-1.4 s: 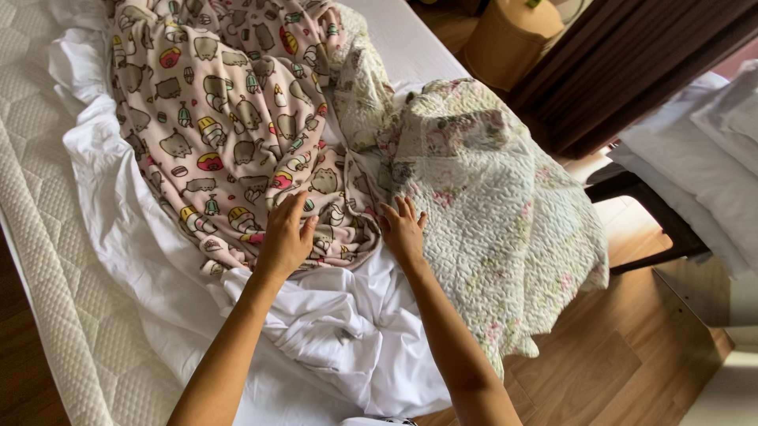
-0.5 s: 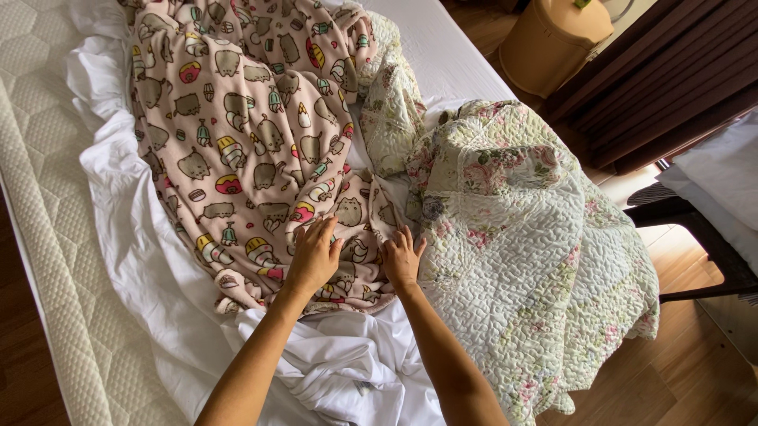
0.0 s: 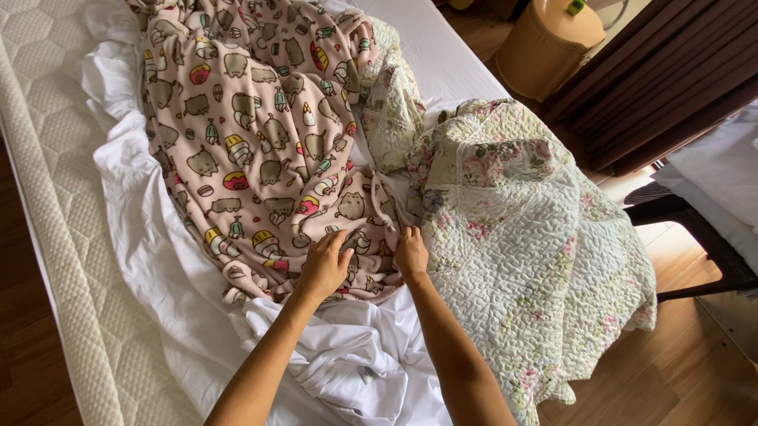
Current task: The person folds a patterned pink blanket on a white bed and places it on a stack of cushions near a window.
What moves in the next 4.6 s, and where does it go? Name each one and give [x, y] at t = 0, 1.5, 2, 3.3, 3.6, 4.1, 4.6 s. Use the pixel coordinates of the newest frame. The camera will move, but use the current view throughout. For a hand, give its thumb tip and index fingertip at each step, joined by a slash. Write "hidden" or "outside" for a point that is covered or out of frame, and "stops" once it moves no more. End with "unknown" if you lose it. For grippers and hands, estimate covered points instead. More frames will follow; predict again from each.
pink cat-patterned blanket: [261, 148] [260, 188] outside outside outside outside outside
left hand: [351, 250]/[345, 232] [344, 276]/[332, 233] [384, 374]/[379, 327] [338, 384]/[356, 357] [392, 398]/[384, 381] [351, 297]/[341, 287] [452, 381]/[452, 370]
right hand: [399, 236]/[404, 230] [378, 284]/[370, 269] [405, 360]/[390, 347] [374, 376]/[370, 358] [389, 385]/[390, 361] [540, 377]/[542, 362] [452, 392]/[466, 342]

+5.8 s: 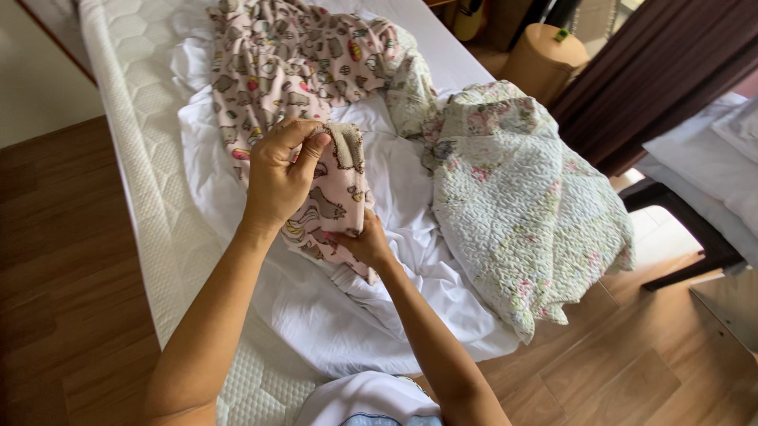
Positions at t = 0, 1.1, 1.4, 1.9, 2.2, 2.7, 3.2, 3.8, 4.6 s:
pink cat-patterned blanket: [290, 106] [272, 129] [257, 134] [265, 139] [272, 136] [265, 131] [250, 135] [250, 158] [262, 161]
left hand: [326, 133]/[324, 133] [259, 241]/[268, 227] [247, 256]/[249, 245] [251, 235]/[251, 236] [260, 227]/[259, 226] [242, 244]/[245, 242] [282, 223]/[263, 194] [225, 259]/[239, 247] [303, 218]/[290, 233]
right hand: [331, 237]/[336, 221] [348, 245]/[341, 229] [343, 232]/[335, 221] [319, 287]/[320, 249] [306, 223]/[316, 200] [308, 215]/[300, 195] [286, 207]/[280, 197] [338, 220]/[331, 211] [346, 271]/[340, 265]

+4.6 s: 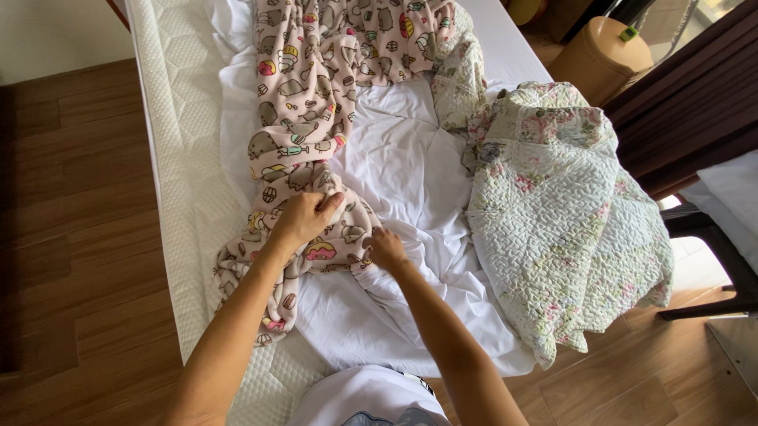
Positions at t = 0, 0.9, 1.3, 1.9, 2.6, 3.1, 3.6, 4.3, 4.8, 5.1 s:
pink cat-patterned blanket: [302, 130] [301, 111] [286, 104] [315, 110] [322, 164] [304, 148] [304, 147] [288, 149] [321, 134] [321, 129]
left hand: [341, 200]/[324, 212] [347, 191]/[350, 174] [284, 193]/[296, 180] [321, 172]/[333, 164] [241, 136]/[239, 115] [352, 218]/[353, 196] [358, 231]/[353, 207] [336, 204]/[303, 177] [264, 233]/[265, 220] [271, 263]/[246, 248]
right hand: [370, 254]/[364, 247] [362, 191]/[371, 178] [400, 200]/[396, 193] [335, 263]/[330, 234] [498, 185]/[489, 179] [368, 216]/[373, 198] [365, 213]/[360, 202] [337, 190]/[335, 167] [384, 131]/[382, 121] [358, 174]/[349, 161]

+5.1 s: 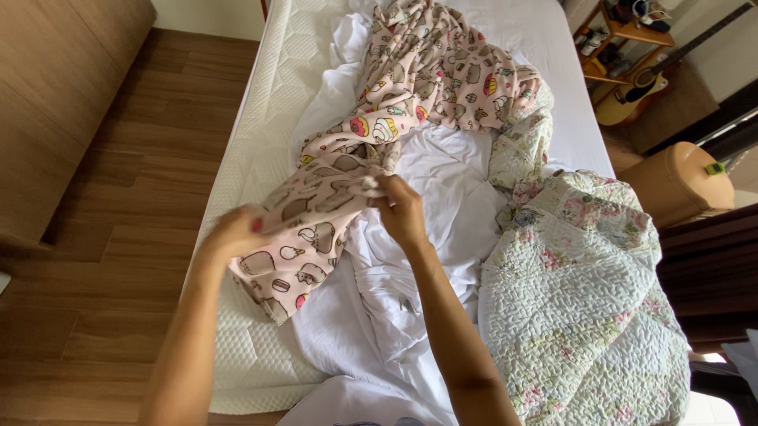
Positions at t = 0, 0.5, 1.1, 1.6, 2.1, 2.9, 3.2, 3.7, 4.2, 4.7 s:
pink cat-patterned blanket: [367, 142] [367, 139] [364, 133] [357, 127] [366, 142] [336, 145] [315, 142] [313, 150] [333, 145] [359, 161]
left hand: [277, 239]/[264, 217] [335, 220]/[337, 216] [304, 239]/[303, 230] [303, 278]/[307, 269] [182, 304]/[182, 301] outside/[7, 343] outside outside [269, 220]/[295, 179] [271, 198]/[285, 179]
right hand: [380, 192]/[377, 178] [339, 216]/[346, 205] [342, 203]/[344, 208] [337, 174]/[350, 187] [363, 171]/[367, 172] [350, 160]/[345, 162] [327, 154]/[324, 157] [360, 151]/[353, 154] [325, 203]/[324, 203] [357, 212]/[358, 186]

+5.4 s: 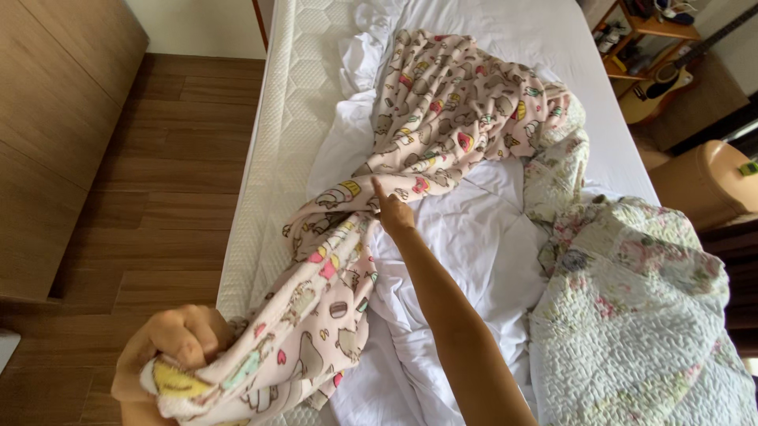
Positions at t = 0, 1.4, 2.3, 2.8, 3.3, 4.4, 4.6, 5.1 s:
pink cat-patterned blanket: [373, 189] [336, 201] [352, 230] [383, 237] [392, 249] [371, 237] [375, 237] [354, 230]
left hand: [200, 376]/[203, 347] [172, 369]/[185, 331] [200, 265]/[197, 249] [282, 276]/[257, 224] [376, 336]/[387, 307] [249, 337]/[249, 324] [238, 340]/[236, 331] [203, 350]/[199, 343]
right hand: [375, 212]/[371, 186] [361, 252]/[356, 250] [445, 261]/[440, 256] [424, 292]/[417, 276] [383, 341]/[374, 328] [418, 256]/[419, 249] [429, 252]/[426, 245] [385, 239]/[380, 233]

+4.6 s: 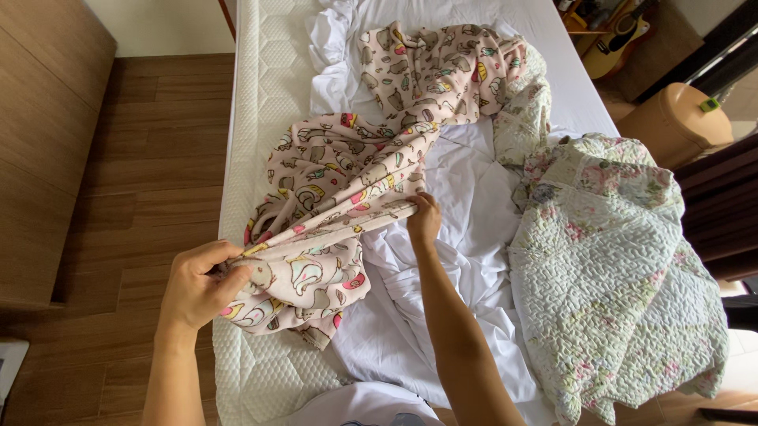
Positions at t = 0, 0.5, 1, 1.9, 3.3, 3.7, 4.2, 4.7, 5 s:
pink cat-patterned blanket: [361, 183] [342, 181] [344, 178] [366, 202] [351, 197] [360, 211] stops
left hand: [247, 268]/[244, 261] [215, 284]/[211, 278] [200, 276]/[198, 266] [361, 265]/[353, 249] [266, 187]/[255, 169] [285, 233]/[288, 216] [307, 235]/[298, 221] [317, 238]/[312, 223] [313, 235]/[310, 219]
right hand: [414, 204]/[411, 197] [373, 198]/[368, 193] [371, 194]/[370, 190] [364, 273]/[364, 258] [533, 112]/[543, 110] [442, 257]/[437, 237] [359, 259]/[359, 252] [334, 254]/[335, 239] [336, 255]/[342, 241]

